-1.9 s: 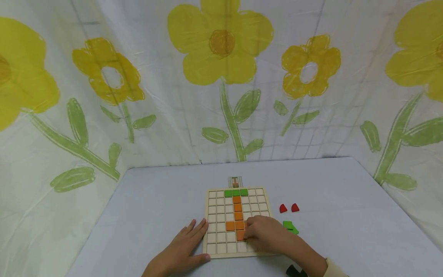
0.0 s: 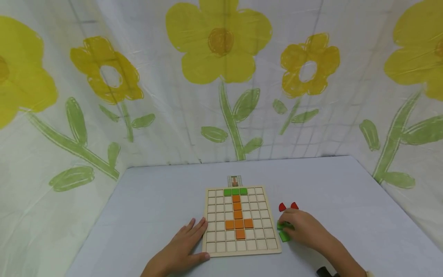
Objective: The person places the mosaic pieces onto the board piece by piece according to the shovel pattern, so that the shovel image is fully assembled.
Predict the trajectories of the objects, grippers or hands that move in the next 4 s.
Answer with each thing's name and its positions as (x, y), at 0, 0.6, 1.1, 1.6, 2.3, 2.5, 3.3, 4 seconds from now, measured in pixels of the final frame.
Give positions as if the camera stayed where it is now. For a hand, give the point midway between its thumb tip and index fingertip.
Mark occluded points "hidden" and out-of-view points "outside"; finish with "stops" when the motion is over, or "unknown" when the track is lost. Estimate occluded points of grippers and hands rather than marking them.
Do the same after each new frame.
green square tile: (282, 226) (270, 227) (257, 229) (243, 232) (231, 236) stops
right hand: (278, 229) (267, 231) (252, 233) (238, 237) (227, 240) (226, 241) (242, 243) (285, 240)

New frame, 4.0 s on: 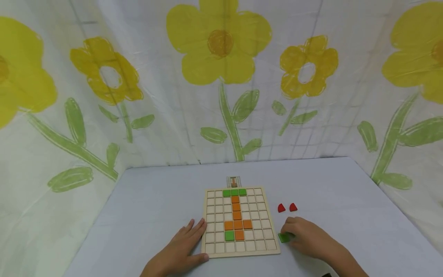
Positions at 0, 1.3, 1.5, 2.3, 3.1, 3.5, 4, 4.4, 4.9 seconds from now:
green square tile: (284, 237) (274, 233) (271, 233) (253, 234) (248, 234) stops
green square tile: (293, 230) (293, 230) (293, 230) (293, 230) (293, 230) (294, 229) (295, 228) (286, 229) (279, 233)
right hand: (284, 240) (273, 237) (268, 237) (250, 237) (248, 239) (268, 234) (289, 230) (281, 232) (275, 237)

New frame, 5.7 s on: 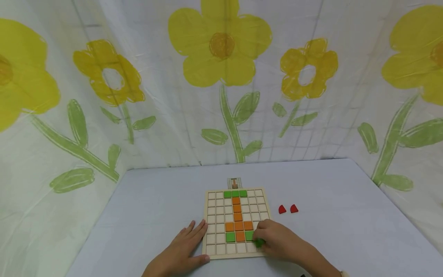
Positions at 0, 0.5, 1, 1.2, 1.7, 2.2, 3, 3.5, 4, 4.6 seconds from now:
green square tile: (260, 242) (254, 245) (241, 248) stops
red quarter-circle tile: (282, 209) (282, 209) (282, 209) (282, 209) (282, 210) (282, 210) (278, 213) (271, 215) (262, 222) (249, 230)
right hand: (257, 245) (250, 248) (238, 252) (240, 252) (274, 211) (276, 211) (274, 215) (267, 218) (257, 225) (244, 233)

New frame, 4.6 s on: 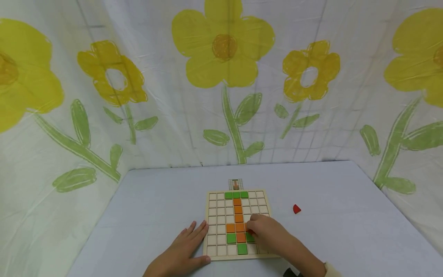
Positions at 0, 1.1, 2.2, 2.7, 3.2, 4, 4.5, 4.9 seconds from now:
red quarter-circle tile: (250, 232) (229, 248) (231, 250) stops
red quarter-circle tile: (297, 209) (297, 209) (297, 209) (297, 209) (296, 208) (291, 221) (284, 224) (277, 230)
right hand: (245, 235) (225, 252) (226, 254) (234, 253) (286, 212) (286, 224) (279, 228) (271, 235)

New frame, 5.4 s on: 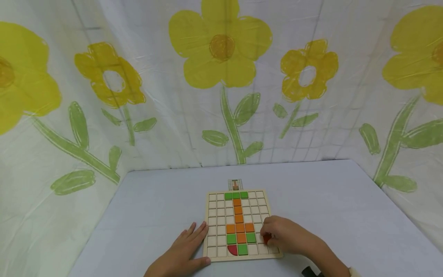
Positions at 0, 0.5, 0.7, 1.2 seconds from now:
red quarter-circle tile: (267, 239) (260, 247) (257, 249) hidden
right hand: (262, 244) (255, 251) (252, 253) unknown

